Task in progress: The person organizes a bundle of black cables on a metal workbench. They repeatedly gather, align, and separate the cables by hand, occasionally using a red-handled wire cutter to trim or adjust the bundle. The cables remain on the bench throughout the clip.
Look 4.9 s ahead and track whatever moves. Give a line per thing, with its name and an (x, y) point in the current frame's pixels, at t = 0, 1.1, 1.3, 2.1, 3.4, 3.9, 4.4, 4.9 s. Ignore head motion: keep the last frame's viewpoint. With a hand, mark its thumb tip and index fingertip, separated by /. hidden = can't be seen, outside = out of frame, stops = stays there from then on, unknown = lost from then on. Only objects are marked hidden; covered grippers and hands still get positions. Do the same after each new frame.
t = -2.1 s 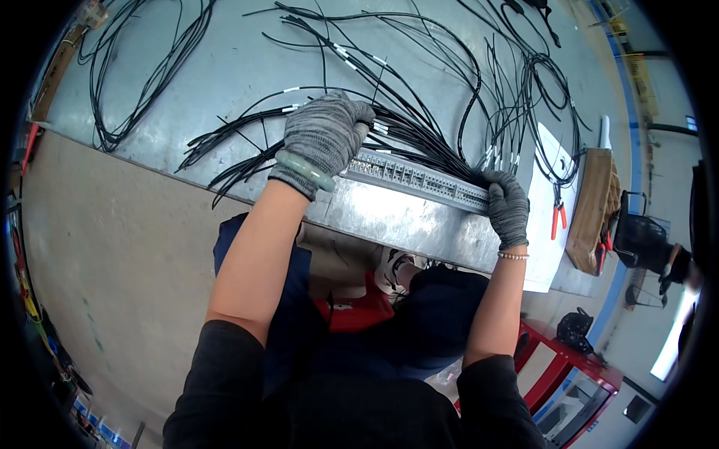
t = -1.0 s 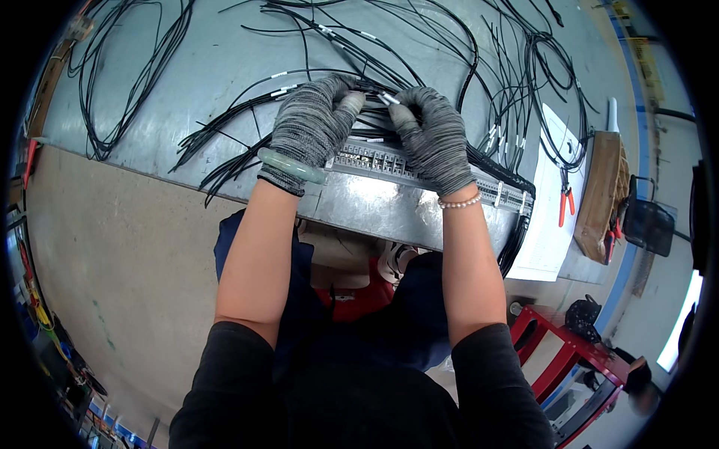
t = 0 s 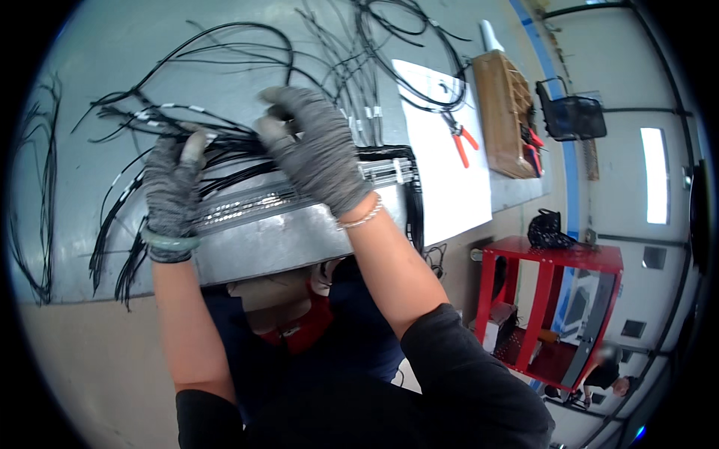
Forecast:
red-handled wire cutter: (457, 132) (518, 157) (427, 150) (287, 122) (261, 126) (253, 118) (246, 116) (249, 122)
bundle of black labeled cables: (236, 146) (253, 153) (252, 150) (246, 165) (250, 162) (254, 158) (247, 159) (247, 163)
left hand: (202, 135)/(200, 133) (228, 128)/(217, 115) (228, 128)/(206, 97) (223, 140)/(212, 93) (226, 153)/(172, 117) (230, 145)/(187, 120) (215, 144)/(179, 112) (215, 145)/(180, 111)
right hand: (263, 124)/(269, 105) (505, 160)/(493, 128) (411, 176)/(382, 118) (292, 148)/(300, 129) (283, 136)/(290, 109) (288, 119)/(285, 90) (275, 124)/(283, 93) (278, 132)/(289, 122)

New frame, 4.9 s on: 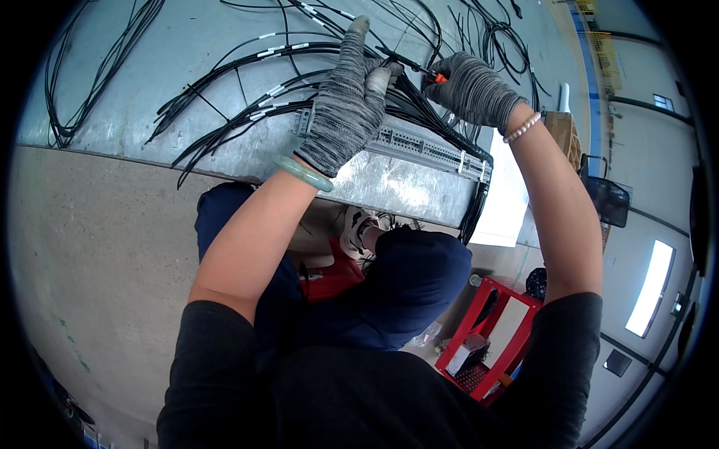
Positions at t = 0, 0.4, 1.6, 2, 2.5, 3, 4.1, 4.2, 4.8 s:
red-handled wire cutter: (427, 73) (523, 98) (516, 212) stops
bundle of black labeled cables: (404, 101) (403, 97) (368, 88) (363, 90) (365, 90) (367, 89) (436, 126) (436, 124) (423, 116)
left hand: (384, 72)/(362, 27) (368, 61)/(373, 48) (374, 40)/(363, 47) (367, 35)/(360, 54) (369, 34)/(366, 51) (370, 43)/(368, 51) (424, 113)/(422, 107) (424, 113)/(421, 107) (417, 109)/(416, 104)
right hand: (427, 92)/(435, 90) (505, 105)/(507, 102) (383, 75)/(388, 65) (376, 75)/(381, 68) (387, 75)/(386, 67) (390, 78)/(385, 69) (504, 111)/(495, 118) (505, 110)/(496, 118) (519, 117)/(509, 120)

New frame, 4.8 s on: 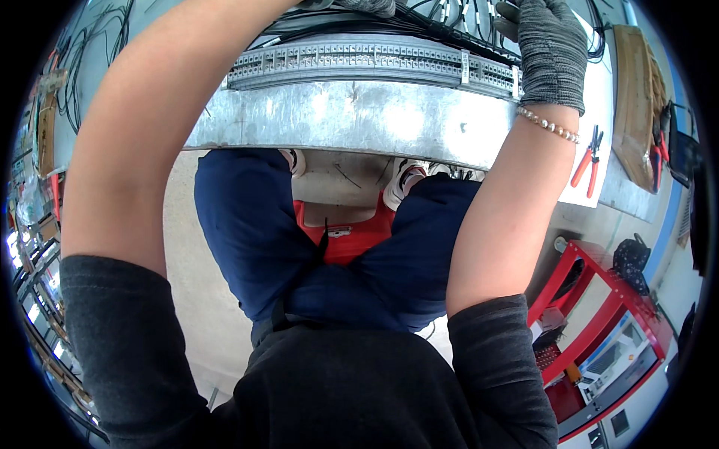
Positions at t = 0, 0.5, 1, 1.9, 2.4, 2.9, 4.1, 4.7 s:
bundle of black labeled cables: (399, 22) (395, 23) (401, 24) (373, 18) (378, 13) (372, 10) (378, 14) (368, 9)
left hand: (383, 16)/(385, 12) (387, 16)/(393, 6) (393, 15)/(397, 8) (360, 12)/(365, 8) (353, 15)/(361, 9) (356, 14)/(357, 5) (363, 12)/(361, 3) (346, 4)/outside
right hand: outside outside outside outside (315, 66)/(304, 29) (308, 44)/(313, 40) (296, 54)/(302, 41) (296, 37)/(303, 32)

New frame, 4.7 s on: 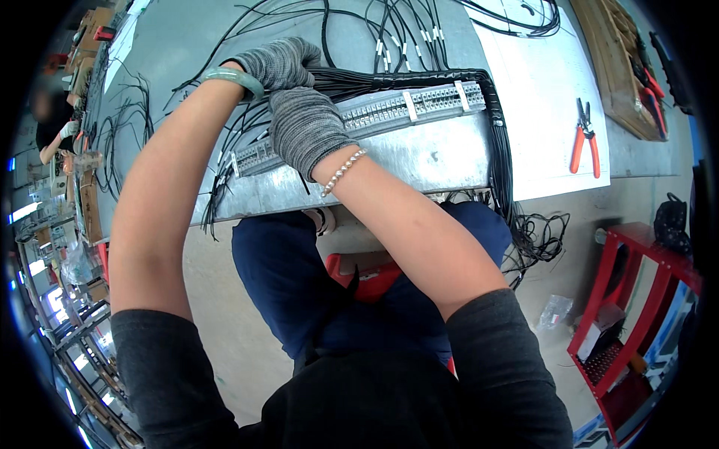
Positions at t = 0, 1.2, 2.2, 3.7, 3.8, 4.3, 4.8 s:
bundle of black labeled cables: (326, 81) (327, 91) (338, 93) (360, 90) (365, 90) (363, 100) (362, 98)
left hand: (309, 82)/(307, 74) (305, 93)/(314, 68) (309, 106)/(305, 88) (363, 63)/(357, 72) (362, 68)/(357, 73) (357, 81)/(367, 76) (370, 63)/(360, 78)
right hand: (276, 123)/(282, 116) (321, 74)/(335, 74) (365, 25)/(362, 35) (382, 85)/(389, 72) (373, 104)/(387, 76) (368, 118)/(378, 83) (376, 121)/(381, 92)

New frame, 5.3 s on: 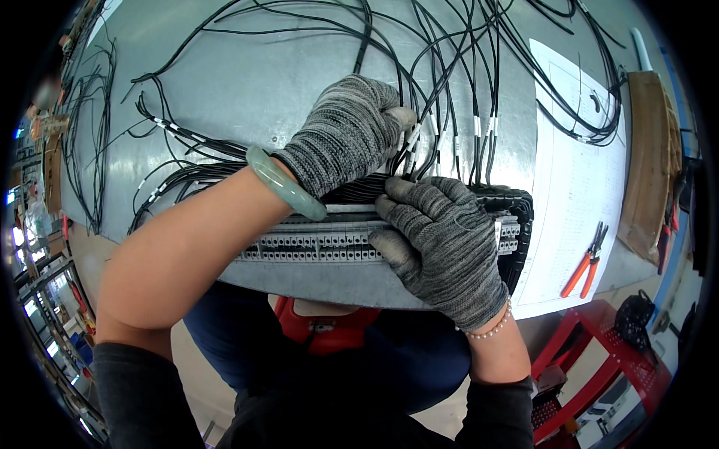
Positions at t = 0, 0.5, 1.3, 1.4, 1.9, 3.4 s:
bundle of black labeled cables: (362, 189) (374, 187) (385, 163) (385, 163) (385, 157) (337, 171)
black spiral cable wrap: (230, 4) (230, 4) (230, 4) (230, 4) outside (285, 341)
left hand: (412, 119)/(392, 138) (369, 192)/(374, 153) (369, 177)/(377, 145) (368, 178)/(375, 145) (368, 166)/(370, 143) (285, 361)/(262, 340)
right hand: (377, 238)/(389, 202) (392, 222)/(398, 198) (407, 180)/(409, 157) (398, 182)/(407, 157) (390, 179)/(404, 151) (378, 179)/(386, 168)

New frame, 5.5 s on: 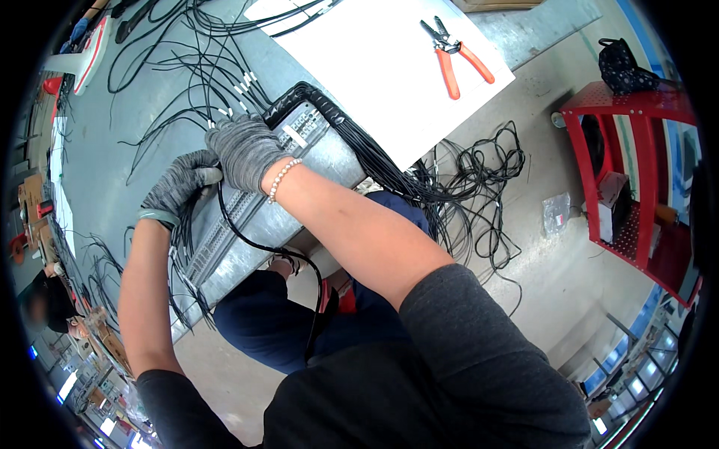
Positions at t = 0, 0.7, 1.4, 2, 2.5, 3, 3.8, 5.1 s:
bundle of black labeled cables: (216, 163) (217, 166) (213, 167) (217, 167) (215, 177) (213, 178) (235, 156) (224, 163)
black spiral cable wrap: (283, 251) (279, 252) (279, 246) (242, 272) (226, 255) (193, 209) (152, 135) (161, 87)
left hand: (220, 174)/(225, 169) (221, 176)/(222, 164) (221, 174)/(218, 151) (203, 167)/(217, 155) (213, 156)/(211, 151) unknown
right hand: (227, 164)/(219, 145) (219, 175)/(217, 147) (222, 168)/(217, 145) (226, 165)/(223, 142) (229, 169)/(229, 147) (236, 166)/(238, 144) (242, 152)/(240, 142) (234, 163)/(232, 144)

